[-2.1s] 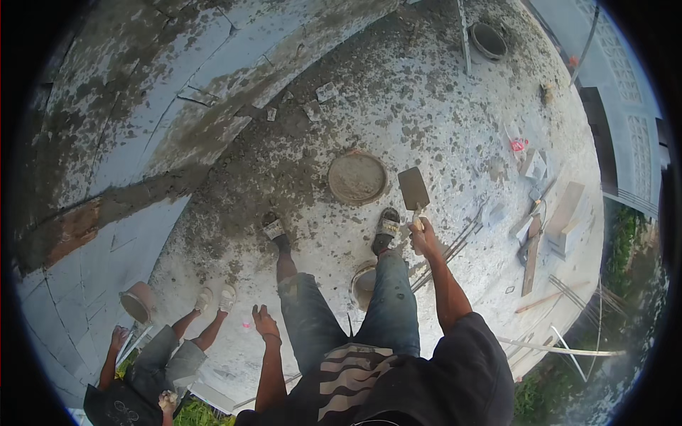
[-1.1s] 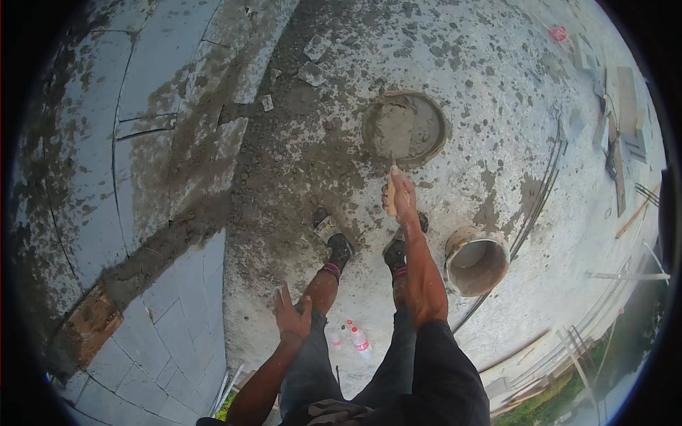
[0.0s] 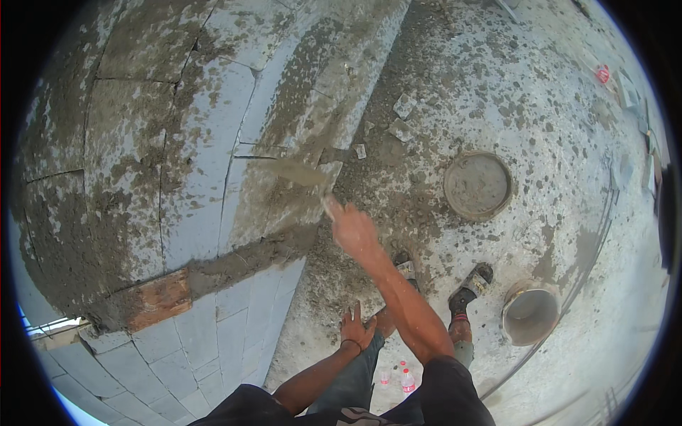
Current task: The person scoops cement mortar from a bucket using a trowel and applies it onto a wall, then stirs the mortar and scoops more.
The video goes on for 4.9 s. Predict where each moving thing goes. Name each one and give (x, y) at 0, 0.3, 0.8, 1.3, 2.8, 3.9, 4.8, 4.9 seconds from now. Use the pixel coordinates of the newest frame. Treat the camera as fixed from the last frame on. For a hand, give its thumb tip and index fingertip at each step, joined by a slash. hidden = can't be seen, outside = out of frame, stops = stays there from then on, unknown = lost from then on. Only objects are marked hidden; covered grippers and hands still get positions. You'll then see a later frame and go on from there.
wooden-handled trowel: (307, 178) (457, 211) (479, 200) (482, 188) (475, 196) (305, 275) (466, 191) (487, 191)
left hand: (377, 318)/(358, 299) (382, 326)/(364, 309) (374, 334)/(358, 318) (377, 325)/(360, 307) (377, 330)/(360, 314) (384, 333)/(365, 318) (376, 338)/(359, 323) (379, 336)/(361, 321)
right hand: (342, 216)/(333, 198) (442, 254)/(457, 241) (477, 218)/(474, 217) (478, 229)/(472, 215) (477, 217)/(472, 216) (332, 317)/(334, 295) (477, 223)/(468, 223) (489, 231)/(478, 219)

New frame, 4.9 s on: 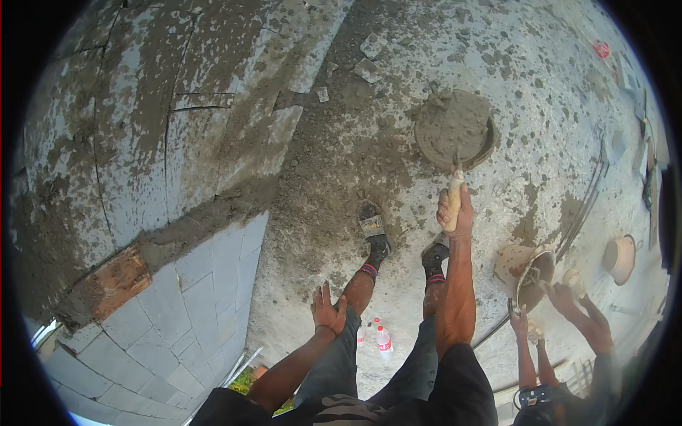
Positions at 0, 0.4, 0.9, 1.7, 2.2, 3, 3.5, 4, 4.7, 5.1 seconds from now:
wooden-handled trowel: (462, 138) (593, 225) (197, 269) (497, 274) (464, 275) (462, 327) (413, 362) (350, 332) (333, 311) (345, 318)
mortar bucket: (452, 136) (452, 136) (452, 136) (452, 136) (452, 136) (365, 232) (320, 293) (330, 309) (328, 319) (328, 319)
left hand: (343, 298)/(323, 282) (347, 295)/(325, 279) (346, 296)/(326, 283) (429, 227)/(419, 204) (487, 139)/(487, 123) (370, 257)/(358, 250) (318, 301)/(314, 301) (320, 311)/(324, 313) (265, 348)/(256, 336) (259, 348)/(252, 338)
right hand: (465, 183)/(451, 169) (530, 250)/(537, 238) (244, 312)/(233, 287) (461, 306)/(467, 298) (427, 316)/(439, 303) (433, 363)/(441, 351) (395, 383)/(400, 378) (353, 355)/(360, 347) (329, 328)/(337, 324) (330, 326)/(334, 325)

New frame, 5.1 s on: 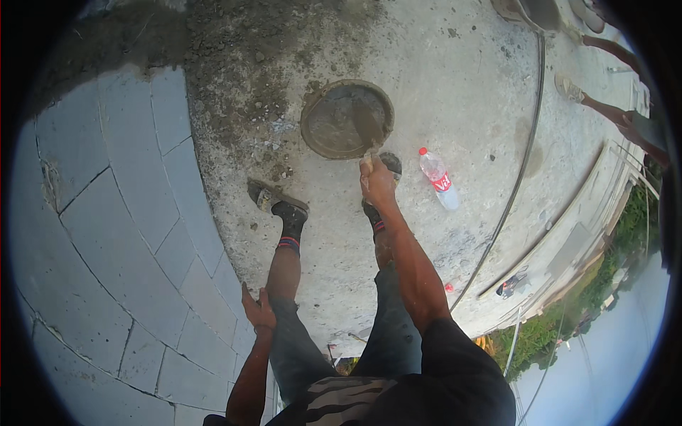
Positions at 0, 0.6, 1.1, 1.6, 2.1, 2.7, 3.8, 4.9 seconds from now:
wooden-handled trowel: (369, 130) (343, 127) (406, 123) (260, 92) (380, 143) (350, 139) (332, 147) (510, 139)
left hand: (262, 291)/(242, 283) (265, 288)/(246, 279) (266, 273)/(244, 265) (258, 276)/(241, 268) (265, 285)/(247, 277) (265, 282)/(247, 274) (280, 292)/(260, 284) (273, 285)/(252, 277)
right hand: (353, 159)/(358, 161) (346, 155)/(341, 157) (396, 175)/(391, 163) (262, 138)/(272, 117) (361, 184)/(375, 169) (350, 189)/(348, 171) (328, 200)/(339, 182) (441, 198)/(462, 167)

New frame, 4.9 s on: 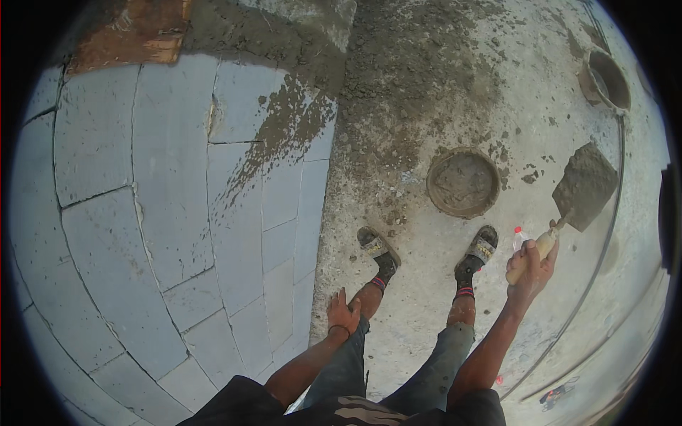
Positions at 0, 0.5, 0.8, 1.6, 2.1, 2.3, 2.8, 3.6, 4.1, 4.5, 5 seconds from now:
wooden-handled trowel: (581, 194) (274, 238) (510, 233) (544, 240) (580, 102) (570, 72) (605, 56) (441, 272) (426, 268) (426, 260) (545, 217)
cement-crusted water bucket: (605, 80) (605, 80) (605, 80) (605, 80) (605, 80) (605, 80) (601, 88) (457, 279) (452, 263) (452, 253) (520, 235)
left hand: (357, 301)/(340, 288) (363, 312)/(351, 295) (362, 306)/(345, 294) (370, 282)/(356, 261) (366, 298)/(356, 287) (378, 331)/(367, 322) (487, 263)/(475, 254) (444, 312)/(439, 313) (439, 299)/(442, 293) (436, 284)/(439, 277) (442, 315)/(423, 300)
right hand: (527, 237)/(546, 219) (316, 284)/(316, 262) (480, 274)/(489, 268) (516, 292)/(523, 286) (588, 158)/(588, 135) (586, 113)/(584, 95) (623, 106)/(617, 85) (505, 315)/(489, 290) (481, 293)/(472, 275) (483, 294)/(472, 271) (549, 303)/(558, 265)

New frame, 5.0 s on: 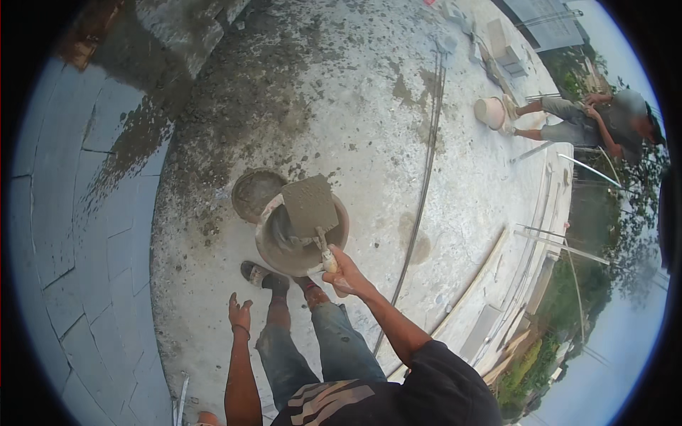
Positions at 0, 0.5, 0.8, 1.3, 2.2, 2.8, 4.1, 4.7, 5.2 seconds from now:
wooden-handled trowel: (312, 213) (373, 192) (350, 195) (258, 174) (261, 208) (258, 208) (264, 209) (269, 196) (283, 197)
cement-crusted water bucket: (300, 231) (366, 209) stops
left hand: (252, 301)/(235, 292) (218, 339)/(219, 342) (238, 340)/(223, 338) (236, 336)/(220, 333) (233, 338)/(217, 336) (237, 340)/(220, 338) (241, 337)/(223, 336) stops
right hand: (327, 274)/(329, 247) (362, 227)/(368, 219) (351, 231)/(359, 217) (263, 189)/(268, 188) (274, 231)/(273, 222) (268, 215)/(263, 217) (271, 233)/(273, 228) (279, 207)/(287, 207) (286, 206)/(289, 199)

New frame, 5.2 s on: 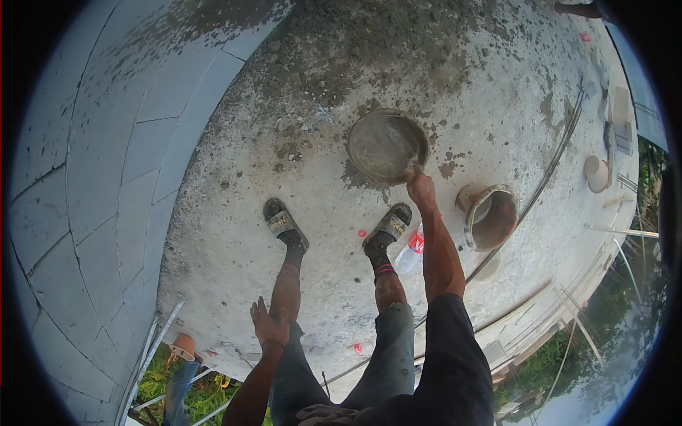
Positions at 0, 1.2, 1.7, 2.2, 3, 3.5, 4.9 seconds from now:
wooden-handled trowel: (408, 158) (530, 189) (105, 171) (404, 153) (526, 164) (230, 151) (308, 83)
left hand: (284, 310)/(258, 298) (274, 284)/(246, 263) (253, 289)/(231, 270) (271, 296)/(248, 277) (267, 285)/(240, 264) (275, 292)/(252, 273) (259, 292)/(236, 273)
right hand: (408, 171)/(414, 164) (486, 215)/(492, 205) (146, 246)/(136, 210) (390, 177)/(396, 174) (478, 182)/(479, 176) (239, 229)/(252, 194) (260, 131)/(274, 113)

